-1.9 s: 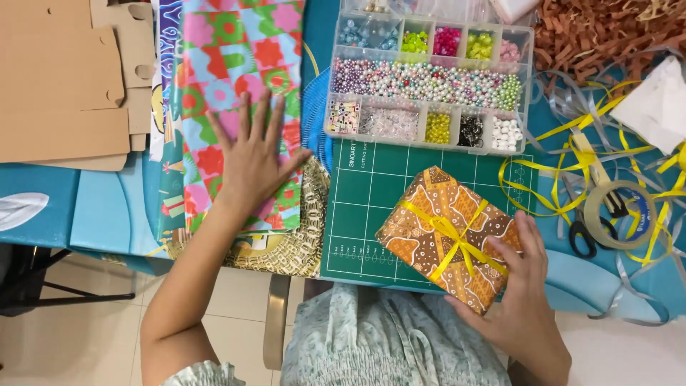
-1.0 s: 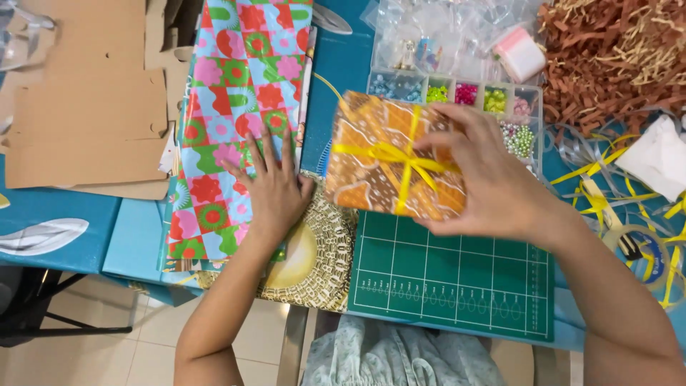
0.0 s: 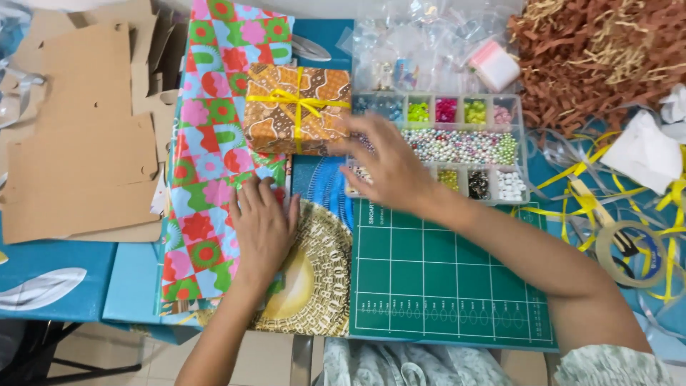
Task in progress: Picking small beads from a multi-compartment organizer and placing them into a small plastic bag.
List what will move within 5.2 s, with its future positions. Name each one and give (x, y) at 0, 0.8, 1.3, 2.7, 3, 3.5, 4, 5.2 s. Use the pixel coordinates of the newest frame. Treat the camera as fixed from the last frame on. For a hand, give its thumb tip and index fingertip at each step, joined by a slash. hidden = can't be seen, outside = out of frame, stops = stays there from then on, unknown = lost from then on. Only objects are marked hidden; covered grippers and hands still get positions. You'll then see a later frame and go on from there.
small clear plastic bag: hidden hidden (463, 234) (449, 238) (454, 235) (455, 226) (448, 226) (456, 227)
silver ribbon: (563, 155) (563, 155) (563, 155) (563, 155) (563, 155) (563, 155) (615, 121) (626, 143)
left hand: (298, 199)/(270, 183) (402, 90)/(398, 80) (461, 239)/(456, 232) (458, 228)/(471, 227) (459, 234)/(470, 228) (452, 215)/(472, 217) stops
right hand: (334, 167)/(331, 145) (414, 269)/(406, 267) (471, 226)/(464, 219) (460, 236)/(459, 230) (453, 241)/(452, 239) (531, 186)/(531, 172) (622, 132)/(631, 122) (504, 139)/(507, 134)

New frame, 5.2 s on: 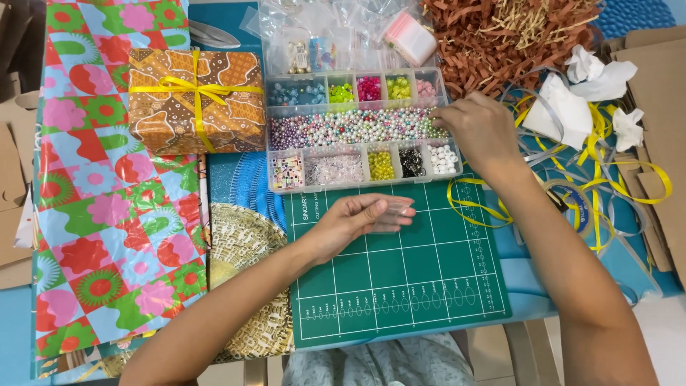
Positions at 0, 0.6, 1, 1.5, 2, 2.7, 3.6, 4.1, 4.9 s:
pinch of small green pearl beads: (435, 117) (429, 187) (413, 205) (412, 205) (411, 206) (391, 232) stops
right hand: (435, 119)/(438, 113) (427, 189)/(420, 181) (419, 203)/(407, 197) (418, 204)/(405, 198) (416, 206)/(404, 198) (417, 204)/(409, 199) (410, 210)/(403, 208) (420, 209)/(410, 207) (419, 205)/(406, 200)

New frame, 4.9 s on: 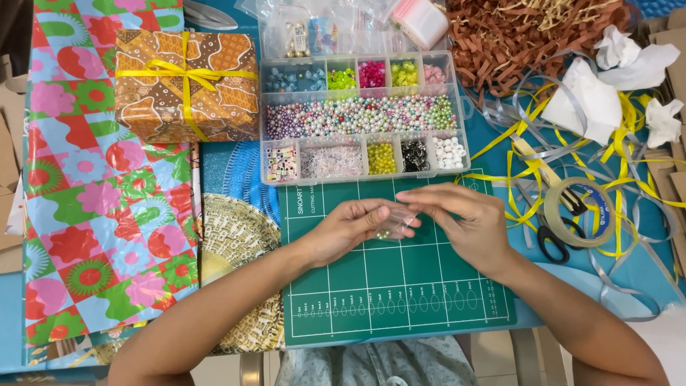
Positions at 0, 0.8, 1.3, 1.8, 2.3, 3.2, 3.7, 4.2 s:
right hand: (417, 203)/(403, 197) (409, 206)/(396, 195) (409, 209)/(398, 191) (410, 205)/(398, 184) (407, 205)/(396, 172) (409, 197)/(402, 199) (447, 119)/(441, 106) (439, 118)/(440, 112)

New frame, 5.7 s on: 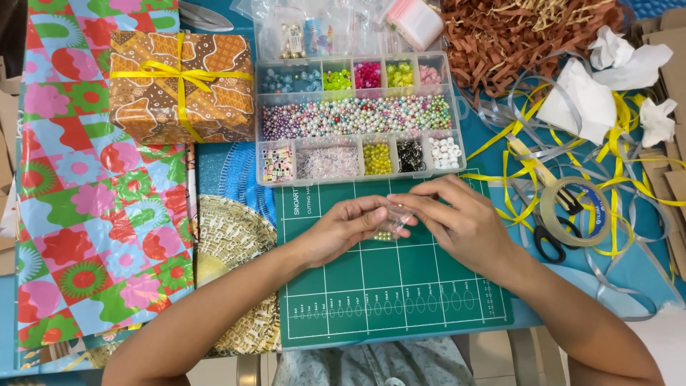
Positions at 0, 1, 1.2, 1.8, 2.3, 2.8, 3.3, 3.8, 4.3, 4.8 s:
right hand: (413, 204)/(396, 197) (415, 209)/(396, 201) (415, 208)/(397, 202) (411, 207)/(397, 198) (409, 205)/(398, 182) (415, 193)/(399, 175) (446, 97)/(439, 98) (454, 114)/(447, 117) (440, 123)/(441, 113) (438, 109)/(438, 105)

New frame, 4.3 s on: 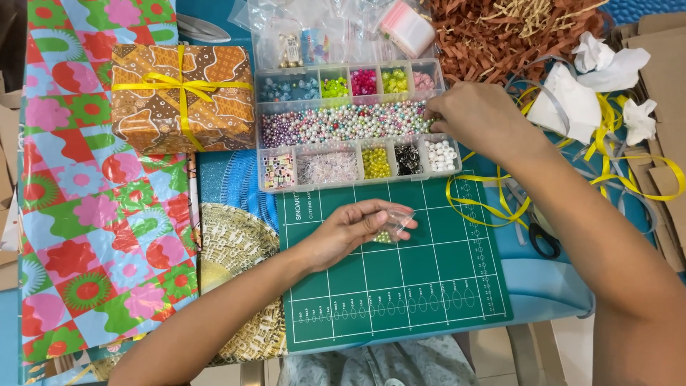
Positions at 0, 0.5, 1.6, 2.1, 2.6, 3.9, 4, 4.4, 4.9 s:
right hand: (435, 128)/(436, 118) (433, 114)/(433, 110) (412, 183)/(403, 177) (419, 204)/(404, 201) (424, 201)/(403, 198) (412, 209)/(402, 194) (411, 208)/(401, 195) stops

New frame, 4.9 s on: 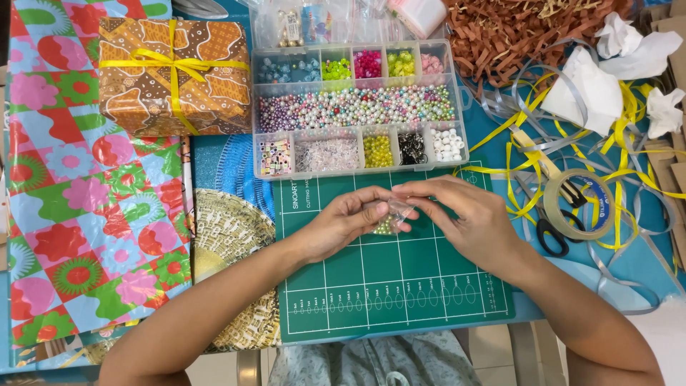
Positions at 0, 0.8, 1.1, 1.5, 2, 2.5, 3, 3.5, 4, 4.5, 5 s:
right hand: (413, 200)/(397, 187) (418, 199)/(404, 176) (417, 204)/(404, 176) (418, 198)/(399, 180) (453, 92)/(443, 97) (448, 111)/(443, 95) (441, 105)/(443, 100) (443, 128)/(431, 122) (411, 198)/(406, 189) stops

